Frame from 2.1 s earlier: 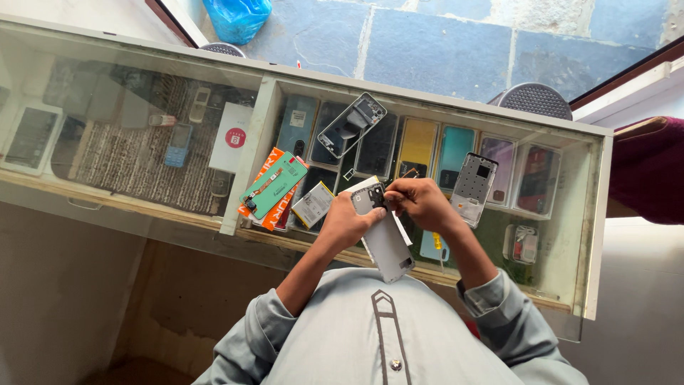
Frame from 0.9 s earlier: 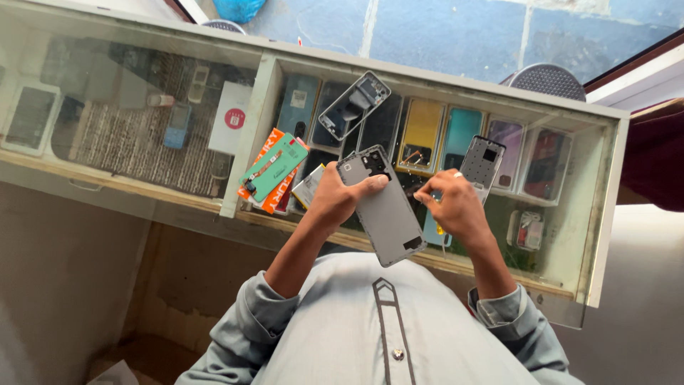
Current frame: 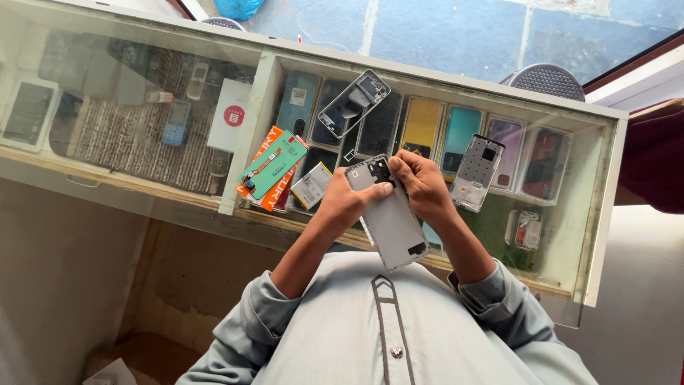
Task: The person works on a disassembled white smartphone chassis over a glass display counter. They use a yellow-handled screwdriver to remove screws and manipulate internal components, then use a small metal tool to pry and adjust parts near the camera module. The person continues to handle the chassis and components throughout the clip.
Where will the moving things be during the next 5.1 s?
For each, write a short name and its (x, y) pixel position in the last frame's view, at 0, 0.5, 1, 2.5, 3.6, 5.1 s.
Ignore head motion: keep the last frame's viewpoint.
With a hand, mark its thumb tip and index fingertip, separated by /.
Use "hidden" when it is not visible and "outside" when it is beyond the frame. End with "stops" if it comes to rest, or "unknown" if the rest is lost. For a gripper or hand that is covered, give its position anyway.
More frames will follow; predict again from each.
right hand: (391, 157)/(395, 178) (388, 156)/(392, 180) (390, 159)/(389, 172) (394, 158)/(392, 165) (390, 152)/(390, 169) (399, 149)/(382, 161)

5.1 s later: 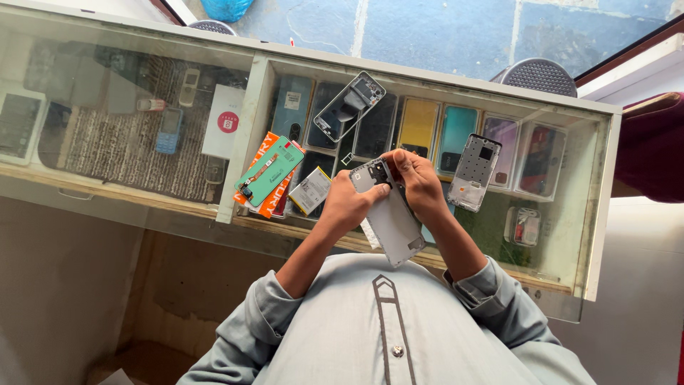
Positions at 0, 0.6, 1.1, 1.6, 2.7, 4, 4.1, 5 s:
white smartphone chassis: (388, 213) (383, 215) (384, 218) (381, 225) (380, 228) (366, 233) stops
left hand: (386, 188)/(380, 188) (382, 190)/(378, 187) (385, 194)/(384, 187) (383, 201)/(390, 184) (383, 202)/(385, 189) (376, 210)/(380, 199) stops
right hand: (397, 154)/(380, 166) (382, 154)/(381, 174) (388, 163)/(375, 167) (388, 165)/(393, 184) (384, 162)/(388, 182) (412, 199)/(407, 204) (417, 219)/(407, 214) (398, 174)/(392, 180)

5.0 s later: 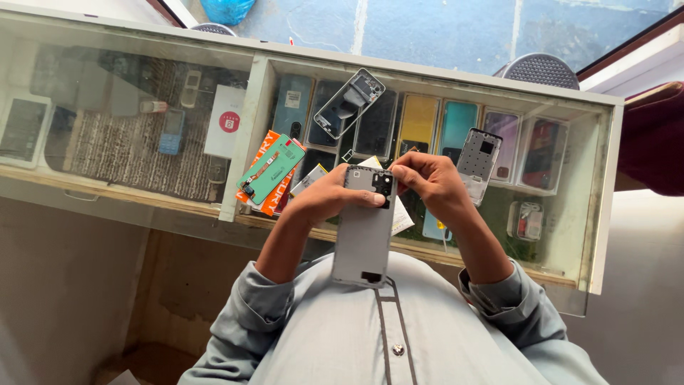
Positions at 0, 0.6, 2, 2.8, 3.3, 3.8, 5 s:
white smartphone chassis: (364, 227) (344, 234) stops
left hand: (379, 201)/(383, 188) (371, 203)/(368, 203) (371, 197)/(367, 201) (370, 195)/(369, 198) (370, 196)/(369, 201) (371, 197)/(372, 200) (376, 206)/(373, 205)
right hand: (397, 168)/(391, 175) (378, 186)/(384, 202) (388, 185)/(385, 194) (386, 181)/(384, 193) (387, 184)/(388, 195) (385, 187)/(383, 189) (412, 221)/(414, 210)

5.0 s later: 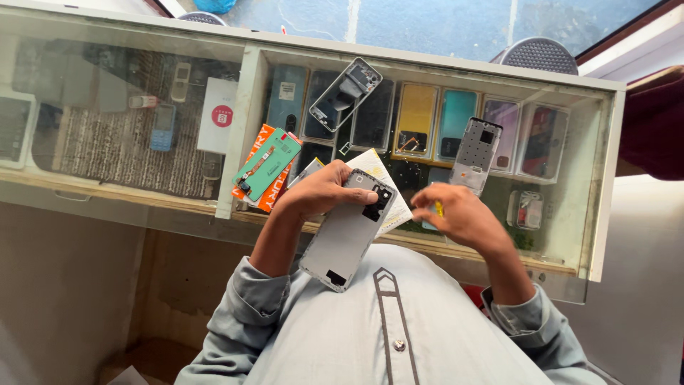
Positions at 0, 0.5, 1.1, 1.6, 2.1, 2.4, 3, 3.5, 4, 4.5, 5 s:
left hand: (374, 201)/(372, 200) (375, 206)/(370, 203) (381, 208)/(387, 197) (380, 208)/(382, 203) (381, 206)/(386, 195) (381, 206)/(382, 198) (379, 205)/(383, 197) (380, 201)/(383, 195) (381, 200)/(385, 193) (378, 202)/(377, 200) (378, 200)/(376, 200)
right hand: (412, 214)/(414, 203) (388, 186)/(393, 199) (400, 196)/(388, 202) (390, 191)/(385, 204) (400, 196)/(391, 205) (384, 189)/(382, 205) (382, 188)/(387, 206) (393, 188)/(387, 189) (382, 182)/(389, 187) (382, 190)/(383, 187) (383, 183)/(384, 183)

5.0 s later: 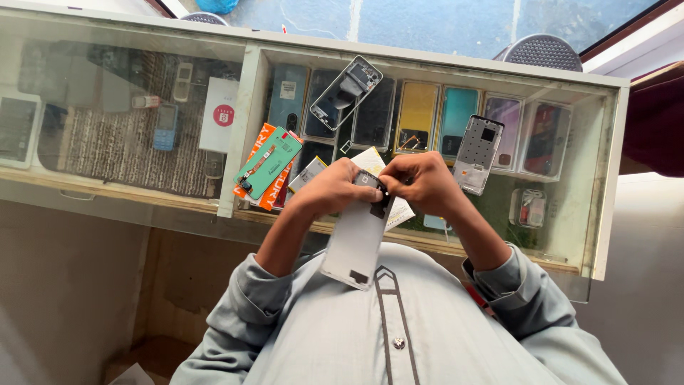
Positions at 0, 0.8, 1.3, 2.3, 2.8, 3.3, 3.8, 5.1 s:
left hand: (378, 198)/(376, 198) (377, 199)/(377, 192) (377, 195)/(363, 196) (384, 201)/(375, 199) (378, 201)/(373, 194) (384, 202)/(377, 200) stops
right hand: (384, 181)/(384, 181) (385, 182)/(382, 180) (381, 178)/(384, 176) (423, 187)/(416, 185) (394, 193)/(390, 192) (390, 187)/(395, 195) (398, 198)/(392, 194) (389, 190)/(392, 201)

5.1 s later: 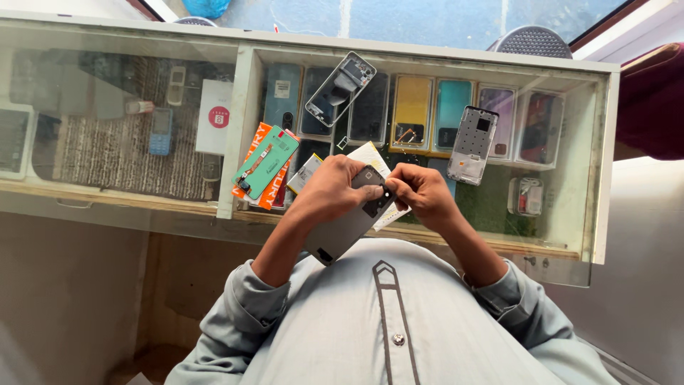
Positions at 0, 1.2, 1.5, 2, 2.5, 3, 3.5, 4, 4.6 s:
white smartphone chassis: (351, 216) (339, 206) (358, 197) (359, 187) (351, 190) stops
yellow-handled screwdriver: hidden (456, 179) (456, 194) (430, 190) (405, 209) (404, 215) stops
left hand: (380, 193)/(372, 192) (364, 184)/(353, 170) (378, 190)/(368, 160) (384, 193)/(370, 157) (378, 193)/(379, 170) stops
right hand: (388, 182)/(392, 193) (457, 183)/(458, 168) (442, 180)/(446, 201) (413, 181)/(411, 178) (394, 203)/(393, 193) (396, 211)/(393, 196) stops

